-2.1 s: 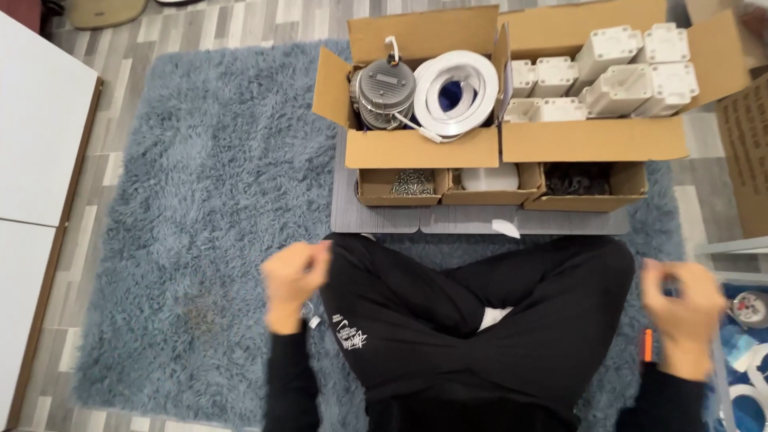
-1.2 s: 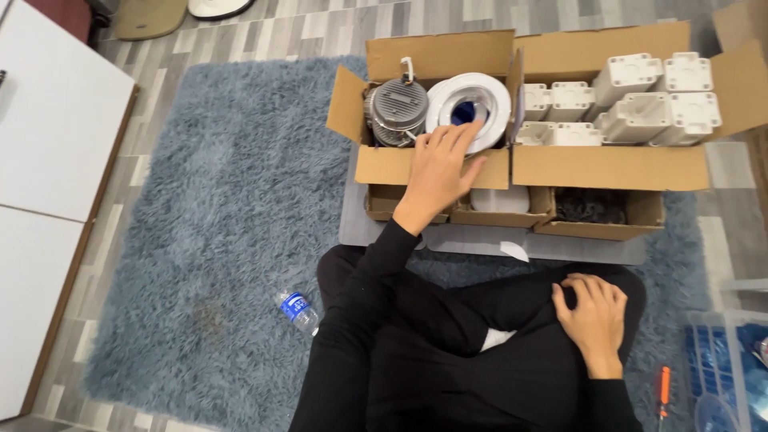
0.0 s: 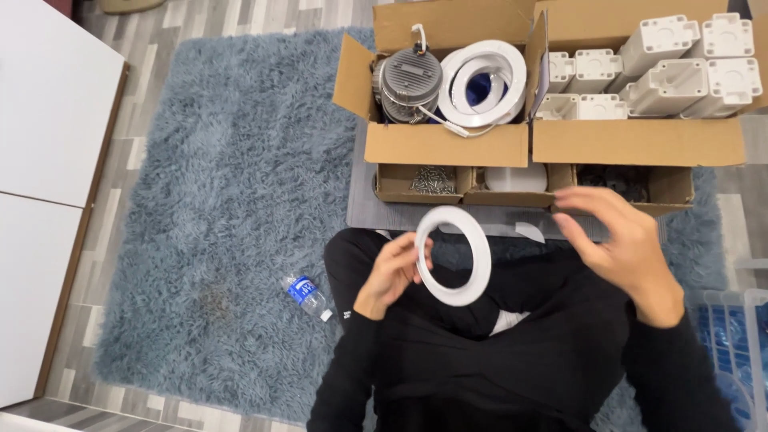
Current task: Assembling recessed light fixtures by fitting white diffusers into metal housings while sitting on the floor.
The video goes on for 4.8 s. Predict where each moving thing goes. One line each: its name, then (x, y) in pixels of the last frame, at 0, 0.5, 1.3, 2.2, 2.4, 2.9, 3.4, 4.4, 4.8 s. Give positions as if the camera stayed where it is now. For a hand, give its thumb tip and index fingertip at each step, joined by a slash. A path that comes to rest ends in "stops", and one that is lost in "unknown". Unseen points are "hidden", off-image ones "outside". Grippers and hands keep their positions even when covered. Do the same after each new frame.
white trim ring: (454, 256) (451, 251) (446, 243) (481, 225) (494, 178) (517, 152) (523, 160) stops
white diffuser disc: hidden hidden (492, 171) (584, 198) (623, 198) (601, 198) (588, 202) (551, 186) (528, 161)
left hand: (415, 245)/(426, 237) (418, 249)/(428, 240) (413, 245)/(421, 235) (436, 239)/(442, 221) (454, 198)/(444, 163) (498, 194)/(479, 157) (504, 208)/(486, 167) (547, 230)/(551, 173) (532, 196)/(525, 146)
right hand: (560, 214)/(561, 205) (473, 175)/(486, 194) (503, 179)/(509, 173) (611, 209)/(619, 202) (648, 220)/(664, 216) (626, 227)/(638, 216) (613, 227)/(621, 217) (602, 243)/(600, 230) (588, 253)/(576, 246)

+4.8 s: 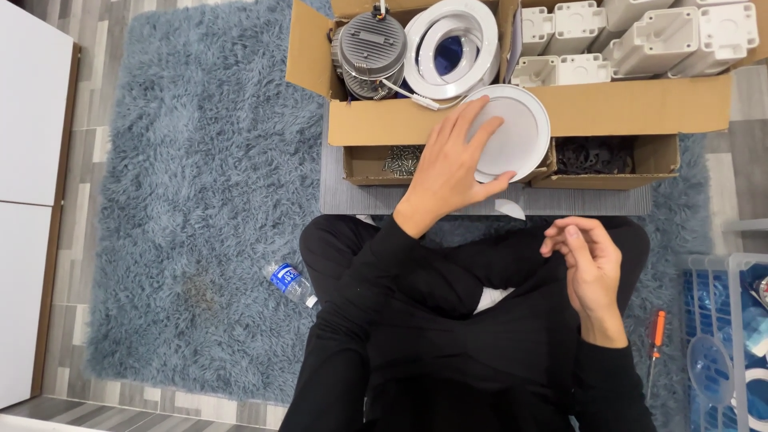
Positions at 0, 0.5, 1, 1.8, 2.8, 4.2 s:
gray ribbed metal housing with wire: (372, 43) (372, 43) (380, 41) (383, 74) (507, 217) (509, 130)
left hand: (512, 173)/(501, 119) (513, 172)/(497, 119) (417, 61)/(382, 8) (425, 116)/(346, 18) (480, 235)/(464, 181) (490, 145)/(482, 111)
right hand: (573, 228)/(561, 220) (564, 234)/(552, 227) (562, 238)/(551, 231) (550, 240)/(545, 229) (543, 231)/(566, 203) (537, 137)/(542, 114)

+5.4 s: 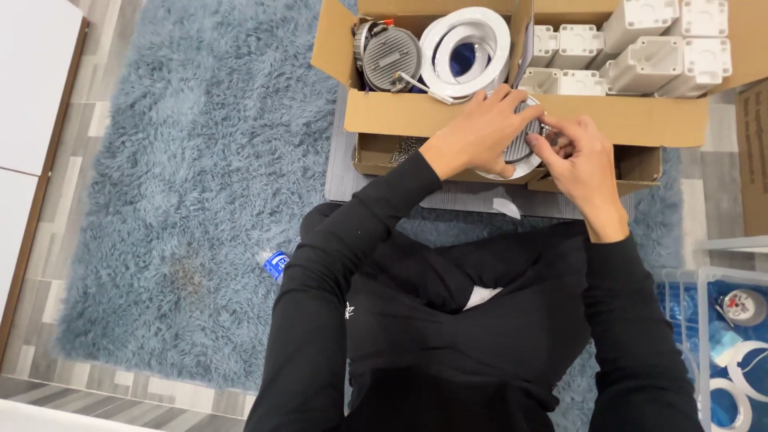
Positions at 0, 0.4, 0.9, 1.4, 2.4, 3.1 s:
white trim ring: (509, 136) (574, 154) (541, 232) (528, 244) (559, 300) outside
gray ribbed metal housing with wire: (516, 130) (548, 150) (516, 236) (507, 250) (558, 295) outside
left hand: (507, 168)/(543, 104) (547, 196)/(579, 111) (527, 277)/(539, 203) (518, 288)/(524, 215) (551, 339)/(574, 270) (537, 324)/(555, 290)
right hand: (528, 137)/(542, 121) (580, 184)/(621, 112) (545, 317)/(566, 187) (536, 287)/(543, 202) (581, 326)/(581, 254) outside

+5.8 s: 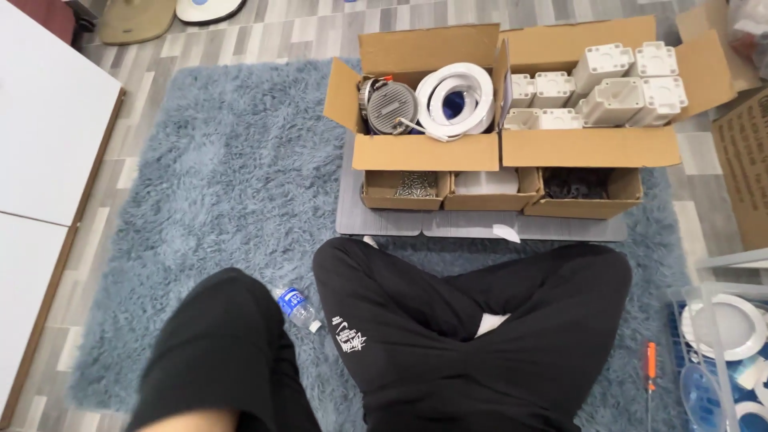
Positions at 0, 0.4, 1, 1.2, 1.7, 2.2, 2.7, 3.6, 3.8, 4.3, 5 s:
white trim ring: (455, 100) (455, 100) (445, 101) (439, 79) (384, 170) (392, 215) (405, 229) (446, 160) (449, 157) (446, 164) (451, 156)
white diffuser disc: hidden hidden hidden hidden hidden hidden (452, 182) (488, 172) (480, 170) (537, 205) (457, 169)

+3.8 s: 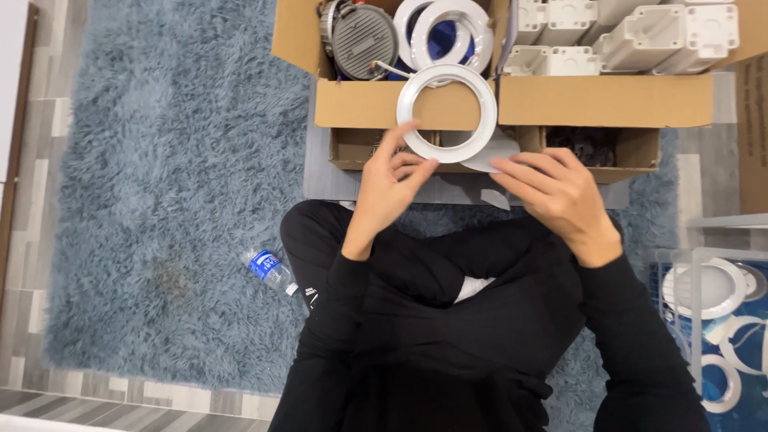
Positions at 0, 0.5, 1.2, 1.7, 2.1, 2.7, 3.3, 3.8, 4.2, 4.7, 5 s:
white diffuser disc: (490, 152) (555, 188) (458, 146) (455, 114) (455, 110) (451, 110) (452, 123) (444, 120) stops
gray ribbed metal housing with wire: (364, 42) (364, 42) (364, 42) (364, 42) (364, 42) (364, 42) (364, 42) (367, 37) (368, 39) (352, 9) outside
left hand: (427, 161)/(403, 119) (428, 172)/(418, 139) (474, 187)/(471, 131) (469, 159)/(454, 108) (469, 148)/(453, 105) (473, 144)/(446, 96) (474, 155)/(452, 108) (362, 59)/outside (369, 77)/(371, 10) (361, 29)/outside outside
right hand: (516, 171)/(500, 178) (580, 199)/(590, 199) (517, 209)/(518, 190) (523, 213)/(512, 206) (523, 215)/(508, 211) (512, 220)/(495, 218) (500, 227)/(485, 225) (479, 231)/(470, 221) (456, 208)/(457, 182) (453, 190)/(456, 159) (450, 184)/(457, 155)

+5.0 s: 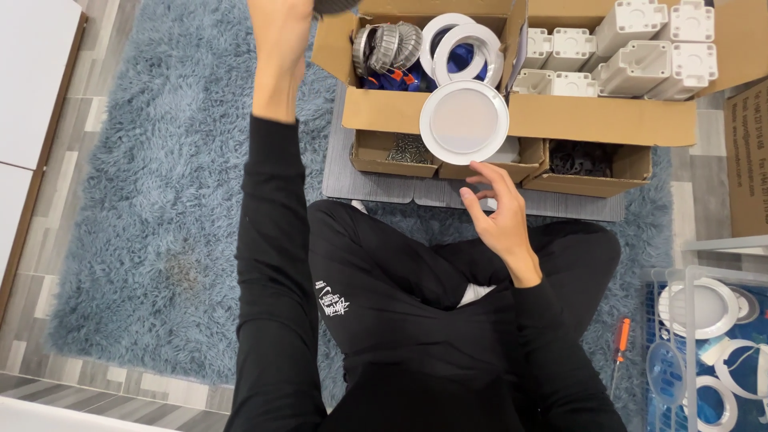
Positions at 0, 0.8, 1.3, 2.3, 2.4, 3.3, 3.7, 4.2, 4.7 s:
gray ribbed metal housing with wire: (334, 5) (433, 183) (512, 256) (480, 199) (479, 195) (472, 109) (469, 111) stops
left hand: outside (443, 208)/(415, 169) (498, 313)/(474, 271) (455, 216)/(448, 177) (454, 207)/(445, 176) (447, 117)/(454, 89) (444, 121)/(453, 93) (444, 124)/(451, 96) (461, 138)/(473, 104)
right hand: (463, 189)/(471, 162) (485, 228)/(483, 195) (522, 261)/(521, 229) (517, 206)/(516, 182) (513, 200)/(512, 177) (499, 115)/(501, 95) (495, 119)/(497, 101) (491, 124)/(495, 105) (492, 126)/(496, 106)

